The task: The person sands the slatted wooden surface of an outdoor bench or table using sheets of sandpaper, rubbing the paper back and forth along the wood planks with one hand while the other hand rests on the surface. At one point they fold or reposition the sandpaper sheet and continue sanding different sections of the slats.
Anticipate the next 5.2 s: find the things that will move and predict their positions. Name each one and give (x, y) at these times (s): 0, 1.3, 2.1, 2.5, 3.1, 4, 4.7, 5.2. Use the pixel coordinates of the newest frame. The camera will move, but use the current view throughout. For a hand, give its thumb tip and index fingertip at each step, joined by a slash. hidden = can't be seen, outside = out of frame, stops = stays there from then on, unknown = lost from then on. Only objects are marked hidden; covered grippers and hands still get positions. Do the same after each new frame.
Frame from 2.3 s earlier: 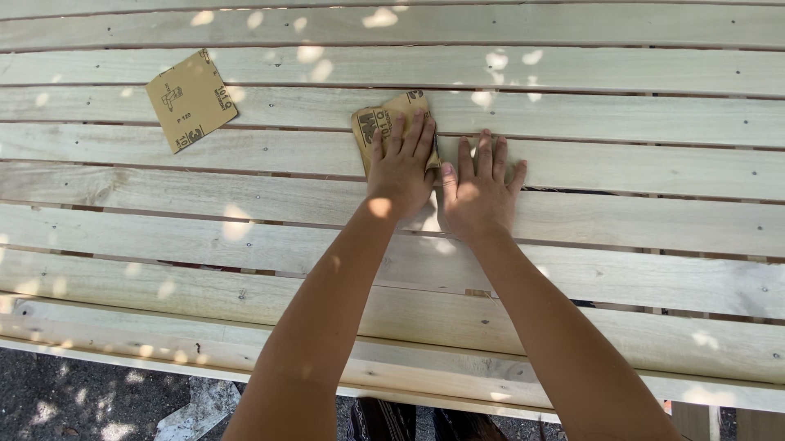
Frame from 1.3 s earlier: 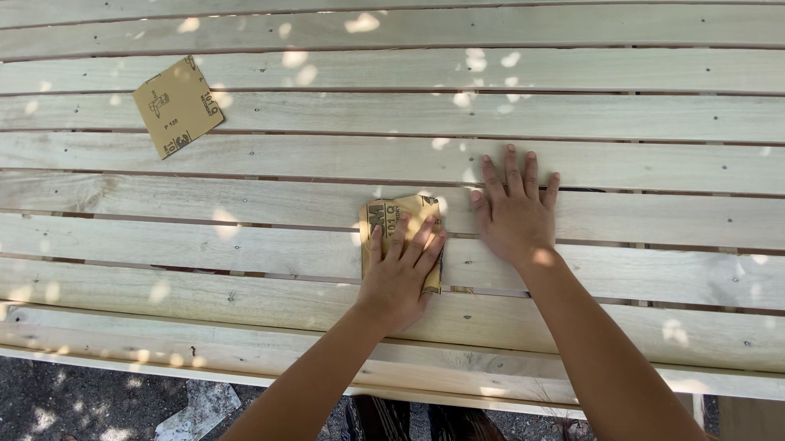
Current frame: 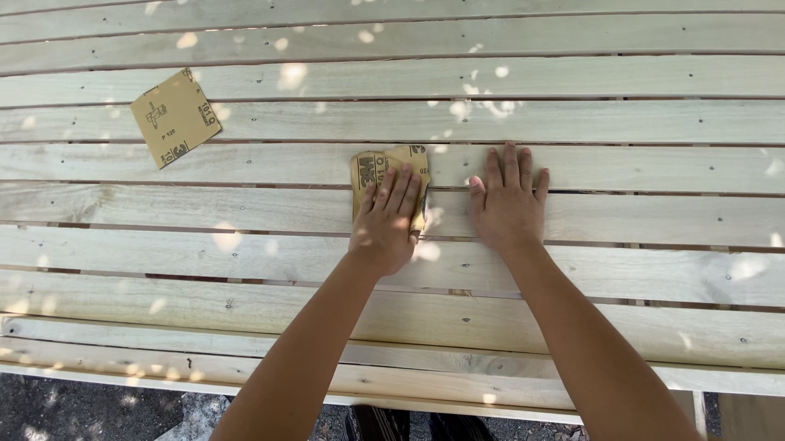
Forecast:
folded tan sandpaper sheet: (389, 189) (415, 138) (416, 162) (416, 191) (430, 218) (401, 139) (380, 142) (363, 186)
left hand: (419, 225)/(413, 175) (459, 166)/(450, 120) (456, 191)/(451, 143) (449, 234)/(453, 178) (465, 256)/(468, 204) (444, 160)/(432, 121) (423, 161)/(415, 125) (403, 213)/(398, 172)
right hand: (474, 179)/(494, 149) (472, 180)/(489, 152) (469, 175)/(485, 151) (475, 175)/(490, 151) (485, 169)/(497, 148) (477, 171)/(491, 152) (470, 175)/(489, 149) (452, 181)/(477, 149)

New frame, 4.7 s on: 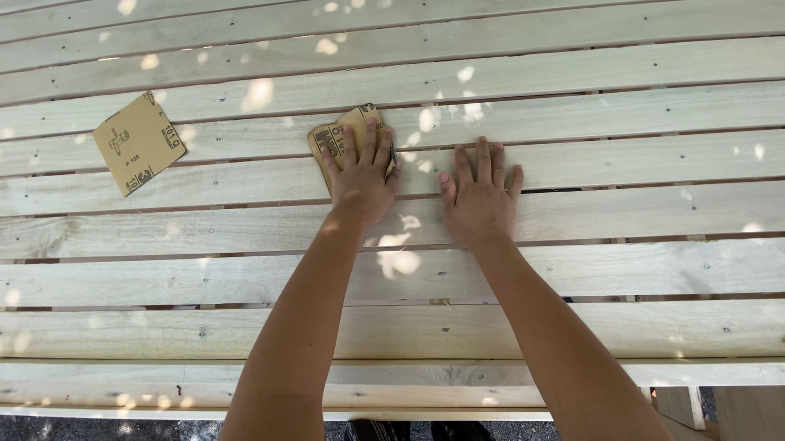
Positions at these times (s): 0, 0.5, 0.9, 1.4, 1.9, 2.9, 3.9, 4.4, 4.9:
folded tan sandpaper sheet: (353, 149) (340, 194) (334, 214) (335, 155) (342, 174) (357, 205) (390, 211) (415, 204) (352, 207)
left hand: (398, 165)/(388, 129) (382, 219)/(374, 178) (374, 243)/(362, 201) (379, 178)/(370, 142) (383, 202)/(376, 161) (387, 249)/(387, 209) (393, 249)/(406, 236) (406, 239)/(419, 236) (363, 232)/(371, 226)
right hand: (446, 175)/(463, 148) (429, 183)/(452, 149) (427, 183)/(452, 146) (415, 191)/(434, 157) (414, 194)/(434, 159) (413, 183)/(430, 154) (445, 205)/(450, 182) (478, 184)/(475, 169) (485, 181)/(484, 168)

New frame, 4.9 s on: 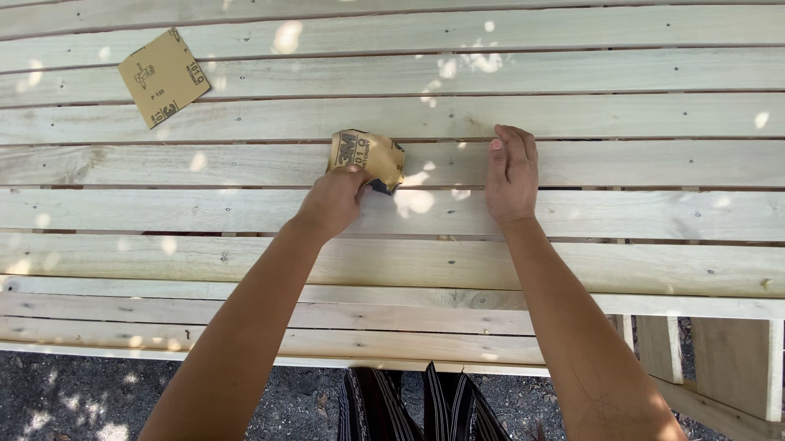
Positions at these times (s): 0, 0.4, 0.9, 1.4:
folded tan sandpaper sheet: (365, 162) (366, 161) (386, 188) (381, 146)
left hand: (375, 187)/(382, 182) (366, 188)/(378, 182) (385, 233)/(390, 205) (415, 177)/(413, 129)
right hand: (497, 139)/(496, 128) (492, 138)/(491, 129) (475, 148)/(478, 134) (465, 159)/(469, 143)

